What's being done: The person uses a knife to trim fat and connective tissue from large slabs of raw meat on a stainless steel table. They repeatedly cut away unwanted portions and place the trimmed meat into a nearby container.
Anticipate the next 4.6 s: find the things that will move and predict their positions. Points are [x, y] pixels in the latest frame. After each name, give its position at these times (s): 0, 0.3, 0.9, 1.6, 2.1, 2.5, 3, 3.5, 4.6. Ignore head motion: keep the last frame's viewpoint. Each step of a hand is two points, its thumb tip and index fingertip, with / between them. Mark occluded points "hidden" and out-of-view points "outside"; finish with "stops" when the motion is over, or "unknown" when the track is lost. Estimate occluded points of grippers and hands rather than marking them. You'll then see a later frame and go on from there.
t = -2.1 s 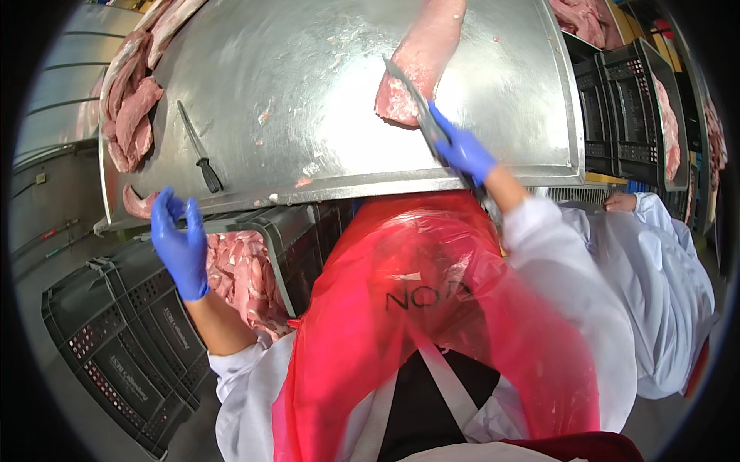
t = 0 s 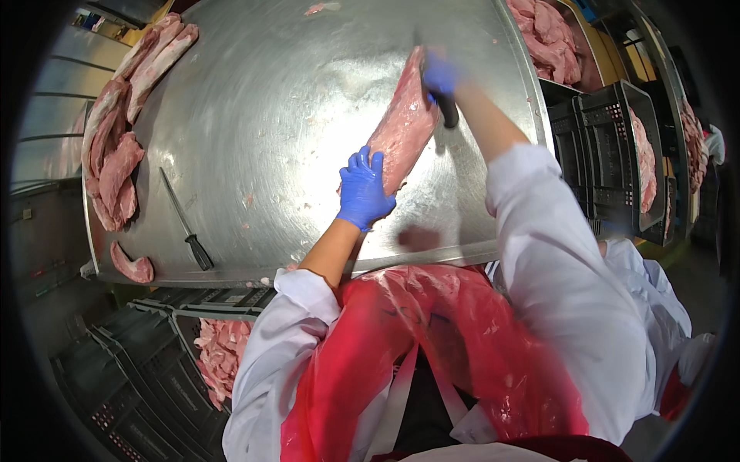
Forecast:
large black-handled knife: [437, 83] [455, 123] [501, 161] [450, 183] [430, 170] [387, 197] [440, 118] [421, 99] [438, 177]
long pork loin slab: [399, 129] [405, 139] [412, 163] [400, 166] [411, 160] [409, 173] [409, 173] [402, 150] [434, 84]
thin strip of meat trimming: hidden hidden hidden [424, 98] [428, 99] [353, 110] [214, 404] hidden hidden
left hand: [390, 192]/[377, 157] [386, 198]/[369, 167] [430, 112]/[420, 113] [427, 96]/[423, 100] [434, 86]/[434, 87] [330, 101]/[336, 82] [203, 407]/[198, 398] [373, 178]/[355, 153] [431, 117]/[429, 90]
right hand: [430, 92]/[423, 62] [448, 124]/[449, 95] [494, 162]/[512, 139] [443, 170]/[440, 141] [427, 172]/[420, 139] [390, 202]/[378, 168] [428, 108]/[427, 72] [404, 86]/[408, 58] [439, 192]/[455, 160]

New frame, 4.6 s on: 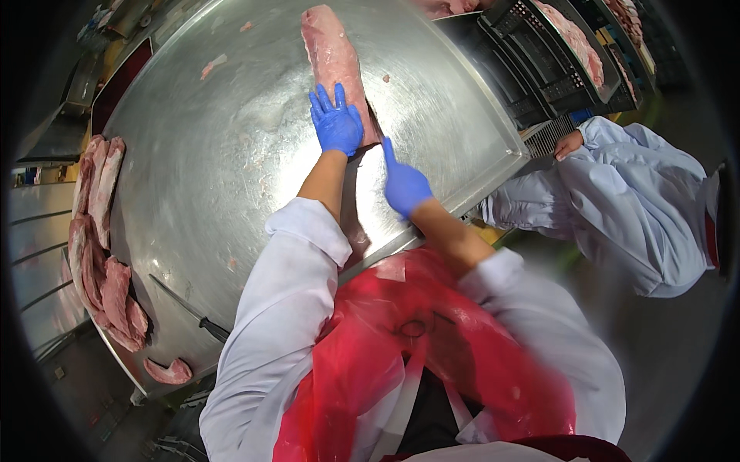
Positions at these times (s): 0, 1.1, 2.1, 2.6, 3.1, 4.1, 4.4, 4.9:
large black-handled knife: [386, 156] [439, 134] [419, 119] [415, 116] [425, 119] [465, 115] [481, 122] [455, 145]
long pork loin slab: [338, 76] [319, 78] [319, 78] [308, 68] [305, 94] [361, 140] [361, 127] [365, 136]
left hand: [354, 106]/[340, 84] [377, 157]/[387, 145] [256, 310]/[225, 304] [309, 96]/[296, 86] [328, 95]/[293, 70] [376, 171]/[362, 132] [377, 135]/[346, 118] [409, 111]/[407, 109]
right hand: [393, 169]/[394, 133] [434, 158]/[450, 127] [420, 137]/[424, 104] [417, 137]/[427, 106] [424, 134]/[434, 104] [460, 125]/[470, 97] [477, 145]/[491, 115] [446, 149]/[458, 120]

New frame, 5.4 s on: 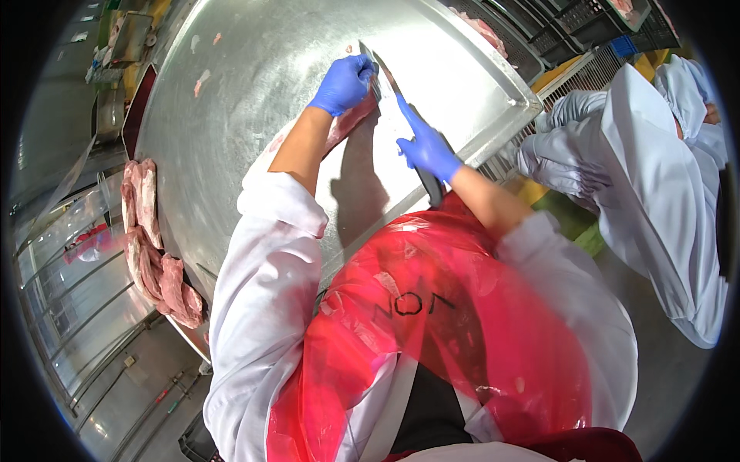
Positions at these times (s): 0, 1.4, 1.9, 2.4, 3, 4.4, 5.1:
large black-handled knife: [401, 115] [369, 113] [373, 147] [392, 111] [323, 118] [255, 204] [392, 83]
long pork loin slab: [324, 121] [329, 121] [318, 126] [317, 124] [321, 119] [289, 155] [289, 155]
strip of fatty meat trimming: hidden [346, 66] [318, 90] [286, 140] [305, 123] [143, 284] hidden
left hand: [368, 70]/[368, 71] [348, 63]/[345, 68] [312, 63]/[314, 68] [287, 148]/[272, 138] [300, 109]/[297, 101] [133, 314]/[123, 301] [280, 413]/[267, 416]
right hand: [396, 136]/[399, 94] [370, 121]/[370, 83] [365, 148]/[360, 113] [395, 135]/[394, 100] [324, 138]/[313, 109] [262, 218]/[243, 198] [383, 93]/[392, 57]

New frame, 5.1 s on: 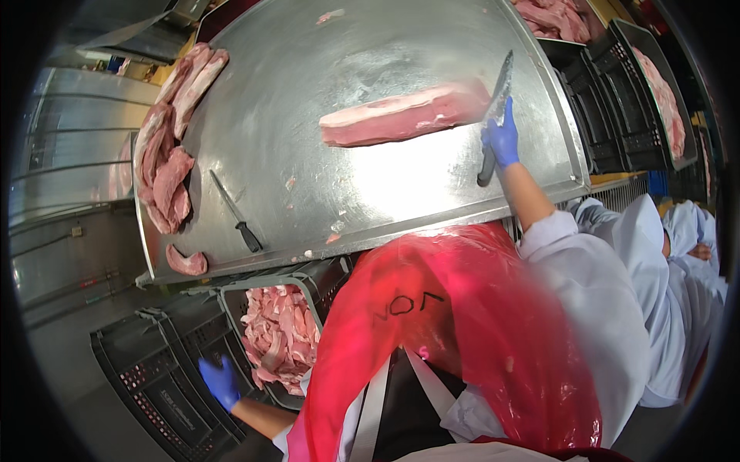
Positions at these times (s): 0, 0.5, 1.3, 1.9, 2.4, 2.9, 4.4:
large black-handled knife: [496, 115] [489, 125] [426, 96] [411, 111] [477, 136] [398, 122] [512, 111]
long pork loin slab: [405, 115] [413, 110] [406, 96] [406, 96] [419, 97] [402, 96] [413, 96]
left hand: [222, 362]/[205, 359] [382, 121]/[376, 104] [382, 139]/[376, 123] [327, 123]/[322, 119] [390, 106]/[379, 108] [390, 110]/[387, 116] [362, 116]/[379, 84]
right hand: [486, 119]/[506, 98] [482, 124]/[504, 101] [438, 108]/[430, 74] [435, 137]/[408, 95] [482, 165]/[478, 121] [423, 146]/[408, 104] [505, 123]/[514, 108]

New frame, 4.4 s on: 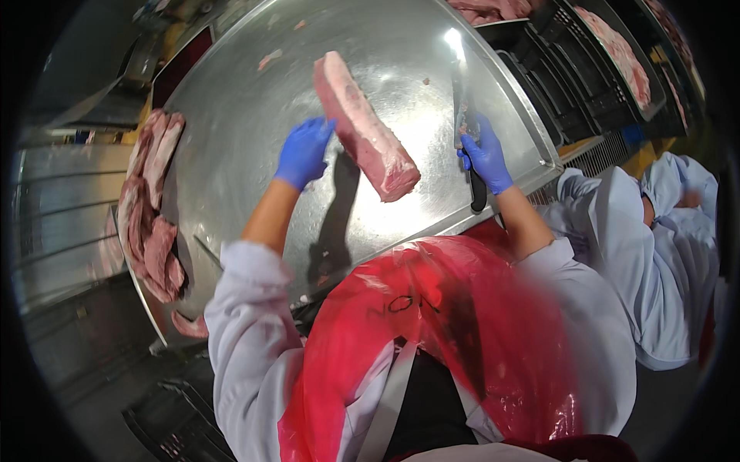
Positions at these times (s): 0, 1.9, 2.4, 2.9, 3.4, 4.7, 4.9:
large black-handled knife: [466, 118] [441, 196] [439, 105] [412, 111] [417, 172] [369, 197] [391, 220]
long pork loin slab: [365, 127] [384, 156] [390, 147] [386, 154] [382, 158] [374, 161] [374, 161]
long strip of fat: hidden hidden hidden hidden [390, 97] [334, 158] [314, 171]
left hand: [321, 159]/[329, 124] [383, 168]/[365, 150] [398, 92]/[390, 95] [402, 86]/[394, 88] [398, 81]/[391, 86] [302, 79]/[307, 80] [266, 97]/[276, 86]
right hand: [461, 132]/[467, 114] [448, 205]/[449, 166] [435, 113]/[446, 85] [415, 132]/[412, 101] [423, 181]/[413, 145] [383, 212]/[367, 181] [392, 222]/[372, 195]

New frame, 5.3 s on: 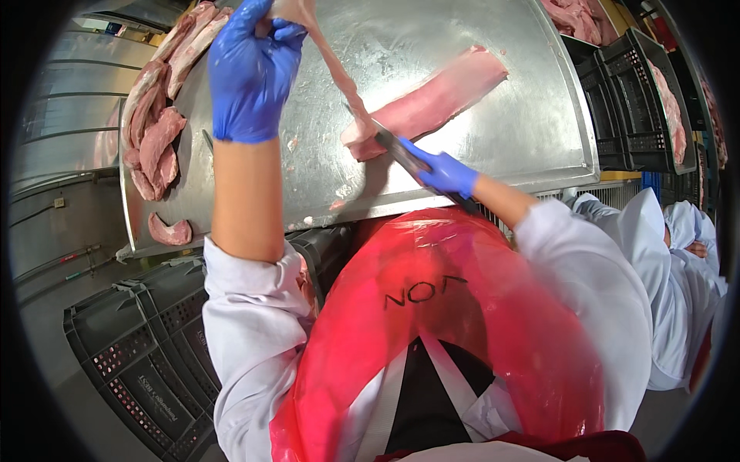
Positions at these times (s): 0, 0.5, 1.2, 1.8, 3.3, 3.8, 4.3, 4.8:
large black-handled knife: [405, 158] [407, 204] outside [549, 112] [475, 158] [454, 73] [434, 87] [415, 159]
long pork loin slab: [430, 104] [430, 104] [430, 104] [413, 121] [414, 111] [415, 105] [417, 101] [404, 99]
long strip of fat: [330, 60] [151, 283] hidden hidden hidden hidden hidden hidden
long thin strip of meat trimming: hidden hidden hidden hidden [384, 62] [411, 69] [423, 71] [376, 69]
left hand: outside [62, 335]/[49, 302] [219, 202]/[207, 191] [441, 61]/[431, 63] [382, 40]/[376, 40] [413, 65]/[409, 53] [423, 50]/[428, 35] [371, 1]/outside
right hand: [409, 167]/[398, 135] [405, 192]/[364, 167] unknown

